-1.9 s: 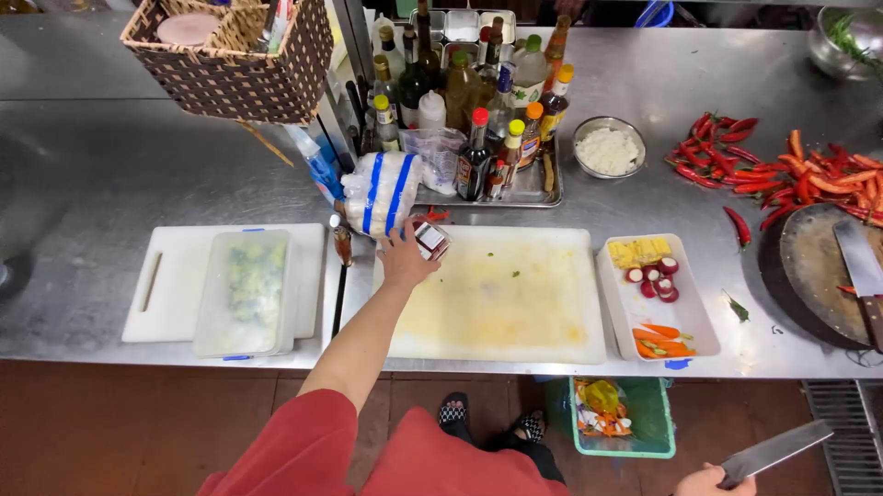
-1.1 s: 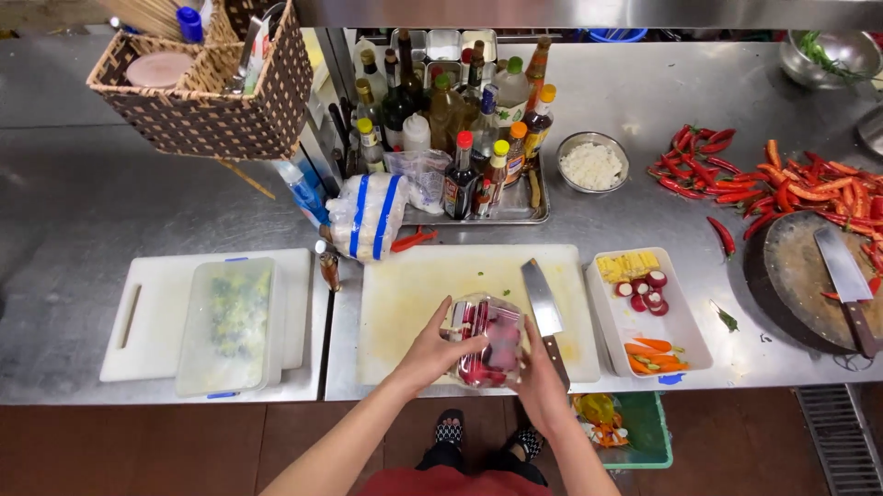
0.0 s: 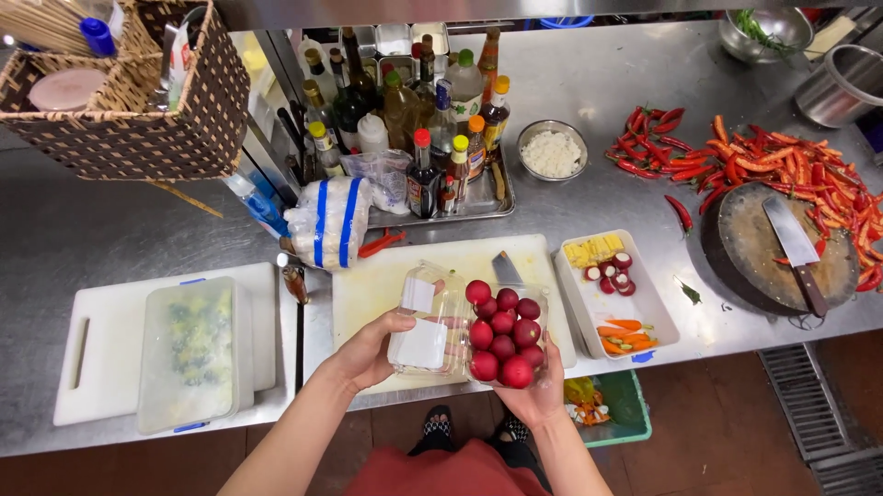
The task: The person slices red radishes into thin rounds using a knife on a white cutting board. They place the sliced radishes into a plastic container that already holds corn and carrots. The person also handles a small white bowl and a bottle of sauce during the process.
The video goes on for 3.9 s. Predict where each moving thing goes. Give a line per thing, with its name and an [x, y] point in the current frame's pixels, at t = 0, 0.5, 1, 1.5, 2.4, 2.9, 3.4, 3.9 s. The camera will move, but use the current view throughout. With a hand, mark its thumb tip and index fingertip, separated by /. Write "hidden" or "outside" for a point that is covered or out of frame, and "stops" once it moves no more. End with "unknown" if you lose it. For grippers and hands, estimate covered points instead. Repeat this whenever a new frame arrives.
clear plastic box of radishes: [486, 332] [403, 301] [392, 291] stops
kitchen knife with dark handle: [508, 271] [508, 271] [510, 292] [542, 310] [518, 301] [506, 305] [523, 339] [523, 320]
red radish: hidden hidden hidden [417, 280] [500, 323] [502, 322] [502, 322] [493, 323]
left hand: [413, 320]/[441, 315] [354, 286]/[361, 281] [351, 283]/[353, 263] [420, 284]/[415, 265] [506, 329]/[501, 327] stops
right hand: [546, 335]/[506, 317] [423, 300]/[437, 285] [513, 339]/[523, 312] [534, 339]/[540, 303] [535, 359]/[531, 344] [527, 362]/[521, 346] [552, 395]/[545, 377] [546, 373]/[544, 361]

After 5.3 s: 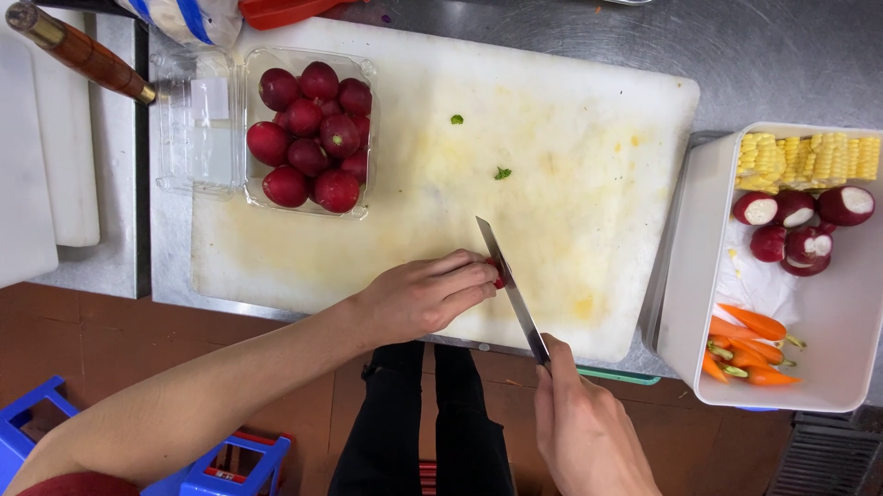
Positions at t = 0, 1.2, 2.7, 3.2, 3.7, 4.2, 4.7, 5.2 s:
kitchen knife with dark handle: [519, 302] [507, 303] [528, 303] [531, 311] [524, 305] [574, 271] [571, 287] [553, 290]
small radish wedge: hidden hidden hidden hidden hidden hidden [450, 219] [440, 179]
left hand: [475, 278]/[495, 286] [481, 281]/[492, 286] [485, 282]/[489, 287] [486, 283]/[489, 288] [484, 283]/[491, 287] [481, 280]/[492, 285] [475, 219]/[477, 210] [506, 290]/[506, 279]
right hand: [540, 384]/[545, 354] [540, 400]/[530, 326] [545, 383]/[539, 343] [552, 392]/[545, 364] [550, 379]/[545, 361] [574, 352]/[575, 333] [570, 366]/[571, 362] [559, 370]/[560, 346]

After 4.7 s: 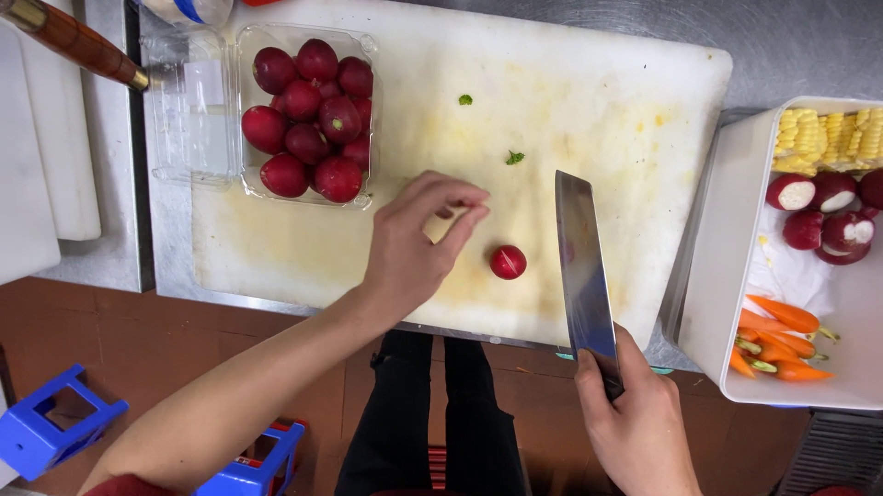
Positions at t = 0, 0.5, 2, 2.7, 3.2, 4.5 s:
kitchen knife with dark handle: [586, 280] [567, 283] [537, 303] [534, 331] [546, 348] [535, 305]
small radish wedge: [458, 209] [448, 167] stops
left hand: [485, 210]/[487, 200] [518, 284]/[518, 272] [495, 278]/[504, 283] [491, 278]/[501, 283] [488, 282]/[502, 284] [494, 292]/[507, 290]
right hand: [585, 363]/[587, 358] [574, 367]/[575, 342] [566, 387]/[561, 341] [583, 426]/[561, 346] [603, 452]/[567, 364] [553, 390]/[551, 336]

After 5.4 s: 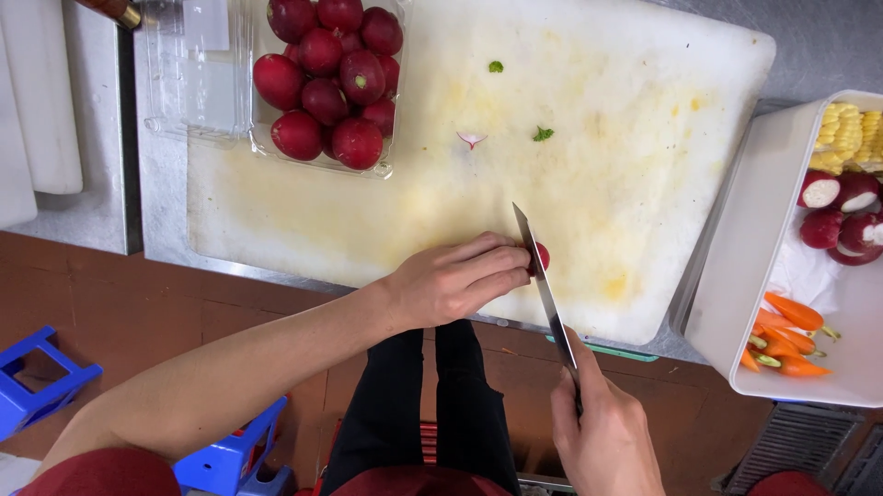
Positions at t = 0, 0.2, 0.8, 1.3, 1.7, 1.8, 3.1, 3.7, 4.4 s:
kitchen knife with dark handle: [549, 303] [550, 303] [547, 324] [549, 340] [534, 295] [535, 292] [599, 330] [621, 344] [600, 262]
red radish: [535, 258] [535, 257] [533, 259] [532, 257] [529, 261] [530, 265] [701, 263] [847, 194] [787, 182]
carved dark red radish: [864, 234] [864, 234] [864, 234] [864, 234] [864, 234] [864, 234] [864, 234] [864, 234] outside
left hand: [522, 273]/[527, 272] [520, 272]/[525, 271] [509, 267]/[521, 275] [511, 270]/[517, 276] [502, 274]/[519, 277] [509, 276]/[518, 279] [690, 282]/[701, 228] [791, 201]/[818, 181] outside
right hand: [565, 382]/[564, 330] [568, 385]/[563, 327] [573, 409]/[563, 345] [581, 434]/[562, 362] [553, 390]/[556, 324] [556, 396]/[557, 329] [599, 390]/[603, 350] [633, 401]/[622, 350] [613, 383]/[608, 345]

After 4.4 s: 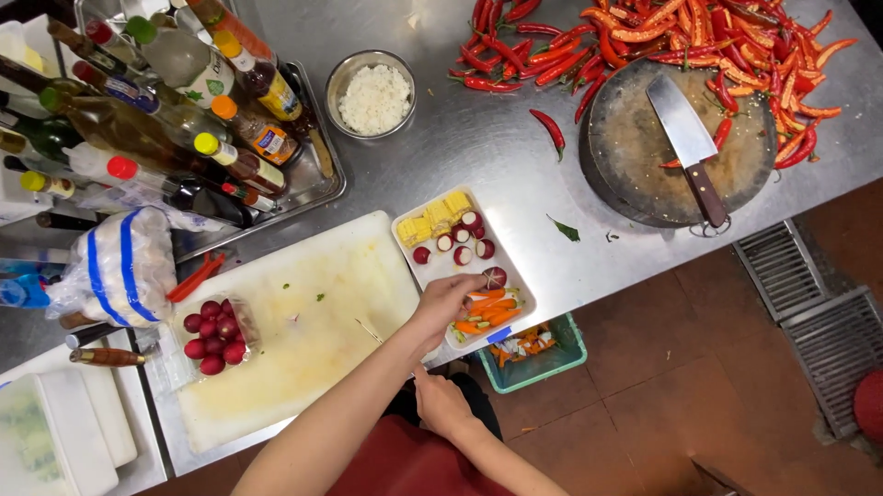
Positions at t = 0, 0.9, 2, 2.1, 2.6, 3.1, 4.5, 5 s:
kitchen knife with dark handle: [373, 335] [346, 354] [362, 365] [358, 363] [377, 351] [339, 345] [339, 340] [332, 342]
red radish: hidden hidden [191, 351] [176, 356] [280, 352] [323, 355] [322, 356] [292, 370]
carved dark red radish: [494, 277] [481, 251] stops
thin round radish slice: hidden [369, 329] [285, 275] stops
left hand: [483, 278]/[488, 280] [353, 413]/[347, 374] [194, 355]/[185, 334] [184, 358]/[166, 340] [277, 361]/[282, 342] [332, 361]/[320, 349] [333, 361]/[318, 350] [302, 374]/[288, 359]
right hand: [421, 388]/[413, 370] [377, 397]/[384, 342] [375, 401]/[384, 383] [379, 397]/[383, 379] [401, 383]/[400, 368] [357, 378]/[362, 366] [363, 375]/[367, 362] [363, 375]/[361, 342]

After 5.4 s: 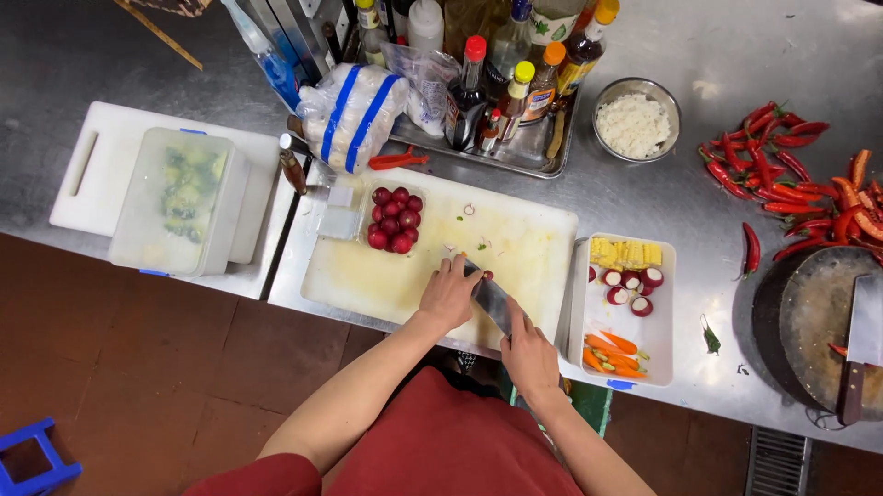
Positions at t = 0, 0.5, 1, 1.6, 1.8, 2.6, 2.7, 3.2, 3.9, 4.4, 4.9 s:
kitchen knife with dark handle: [493, 302] [493, 306] [497, 306] [479, 308] [471, 308] [464, 307] [464, 309] [468, 318] [467, 313] [465, 320] [465, 320]
thin round radish slice: [487, 274] [476, 269] [465, 263] stops
left hand: [464, 297]/[480, 274] [462, 301]/[479, 269] [460, 314]/[467, 295] [456, 315]/[448, 301] stops
right hand: [509, 339]/[511, 299] [508, 339]/[509, 297] [510, 349]/[509, 332] [491, 344]/[489, 341] [486, 342]/[486, 341] [482, 342]/[481, 338] [482, 345]/[481, 341] [490, 355]/[490, 350] [487, 355]/[486, 344] [486, 369]/[483, 342] [485, 371]/[483, 344]

